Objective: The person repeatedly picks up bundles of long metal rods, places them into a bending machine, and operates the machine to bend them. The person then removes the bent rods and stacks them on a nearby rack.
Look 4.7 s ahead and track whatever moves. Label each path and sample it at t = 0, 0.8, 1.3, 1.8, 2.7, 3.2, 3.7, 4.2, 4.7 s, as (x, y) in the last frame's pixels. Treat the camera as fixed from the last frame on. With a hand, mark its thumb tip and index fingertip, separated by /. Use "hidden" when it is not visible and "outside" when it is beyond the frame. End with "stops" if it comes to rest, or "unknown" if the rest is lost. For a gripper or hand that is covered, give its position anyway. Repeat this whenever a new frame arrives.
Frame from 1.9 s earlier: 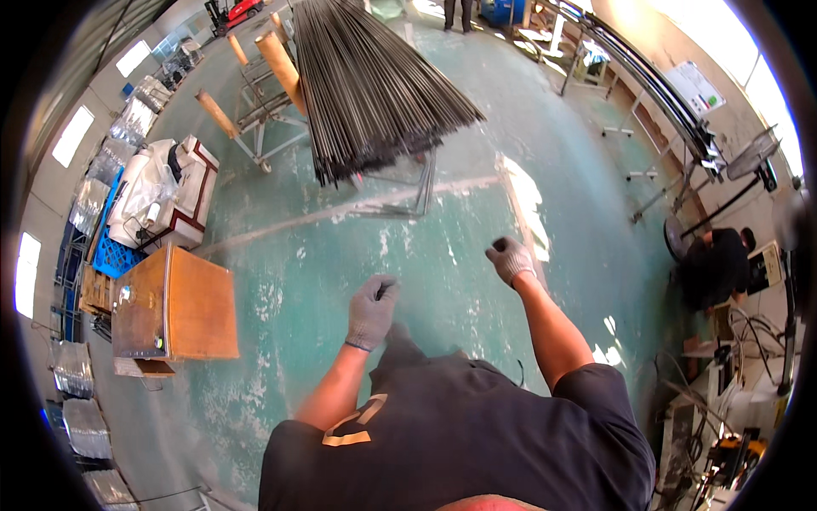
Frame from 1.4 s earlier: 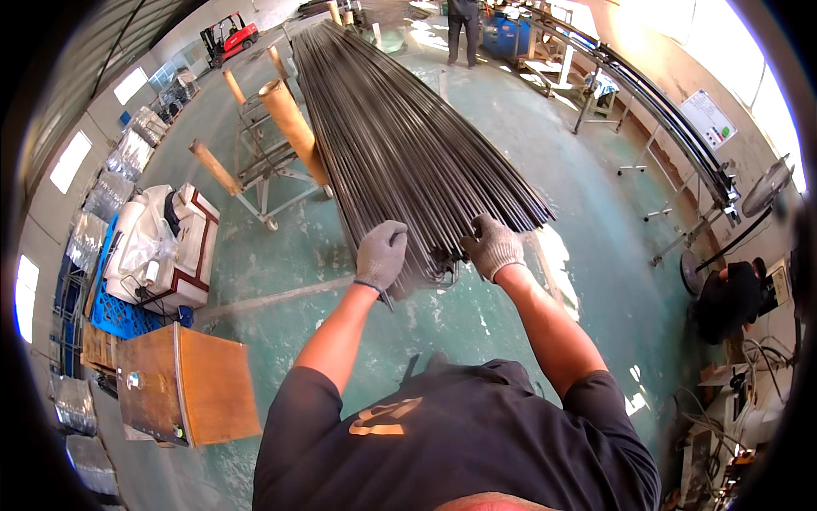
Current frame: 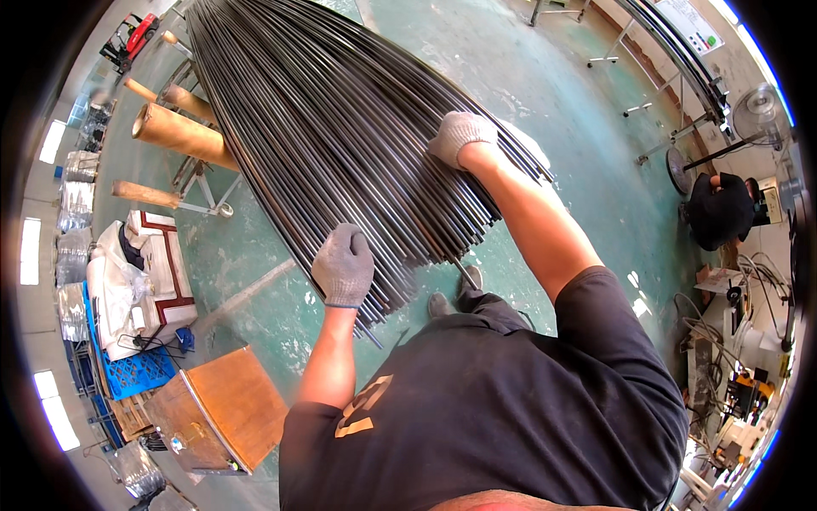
bundle of long dark metal rods: hidden (402, 68) (390, 72) (375, 57) (480, 165) (604, 325) (640, 350) (694, 386) (709, 424)
left hand: (356, 234)/(356, 231) (354, 231)/(354, 228) (354, 229)/(352, 227) (355, 227)/(354, 227) (478, 270)/(491, 272) (524, 202)/(537, 205) (627, 301)/(627, 309) (683, 308)/(682, 313) (739, 397)/(735, 394)
right hand: (439, 140)/(451, 137) (449, 136)/(448, 138) (444, 120)/(437, 134) (436, 115)/(467, 139) (642, 412)/(647, 416) (662, 466)/(660, 472) (659, 411)/(658, 412) (704, 421)/(701, 429) (697, 442)/(697, 444)

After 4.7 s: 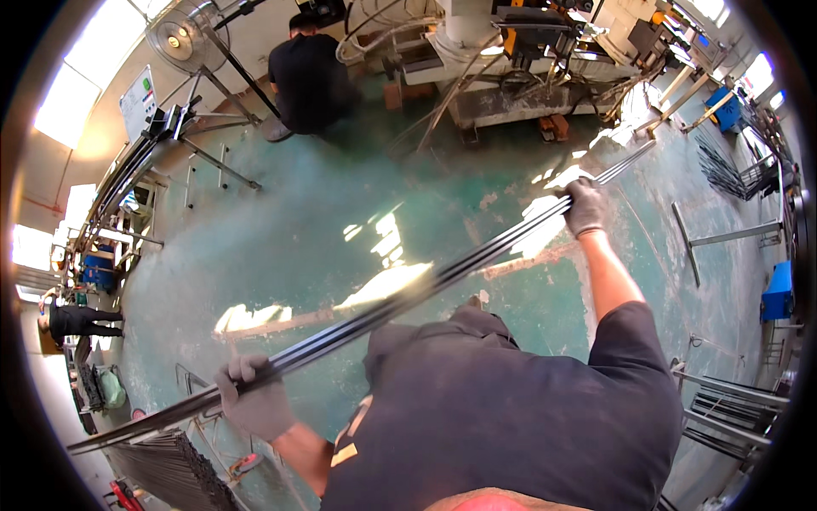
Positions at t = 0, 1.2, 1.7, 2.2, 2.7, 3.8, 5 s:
bundle of long dark metal rods: (402, 301) (565, 56) (584, 47) (584, 46) (575, 45) (574, 46) (573, 73)
left hand: (216, 377)/(224, 375) (445, 0)/(451, 2) (496, 10)/(504, 16) (448, 14)/(452, 14) (479, 29)/(476, 25) (459, 34)/(455, 34) (464, 39)/(462, 46)
right hand: (563, 193)/(569, 193) (654, 71)/(646, 69) (655, 48)/(653, 51) (651, 46)/(651, 49) (649, 43)/(642, 44) (637, 41)/(634, 43) (630, 45)/(627, 44)

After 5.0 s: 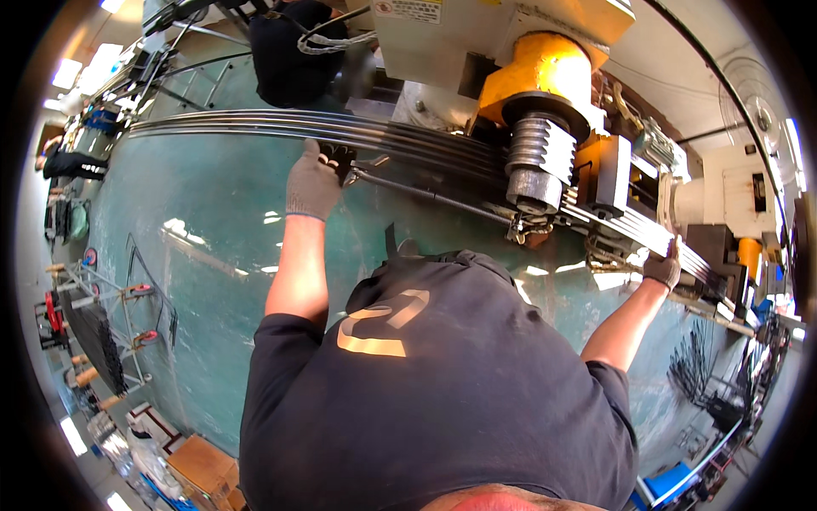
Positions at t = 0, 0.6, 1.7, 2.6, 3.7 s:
bundle of long dark metal rods: (568, 210) (595, 206) stops
left hand: (328, 145)/(335, 146) (390, 251)/(384, 249) (637, 335)/(636, 333) (669, 373)/(666, 369) (651, 461)/(651, 458)
right hand: (675, 241)/(677, 234) (601, 321)/(584, 317) (628, 425)/(623, 423) (666, 452)/(664, 451) (659, 505)/(658, 507)

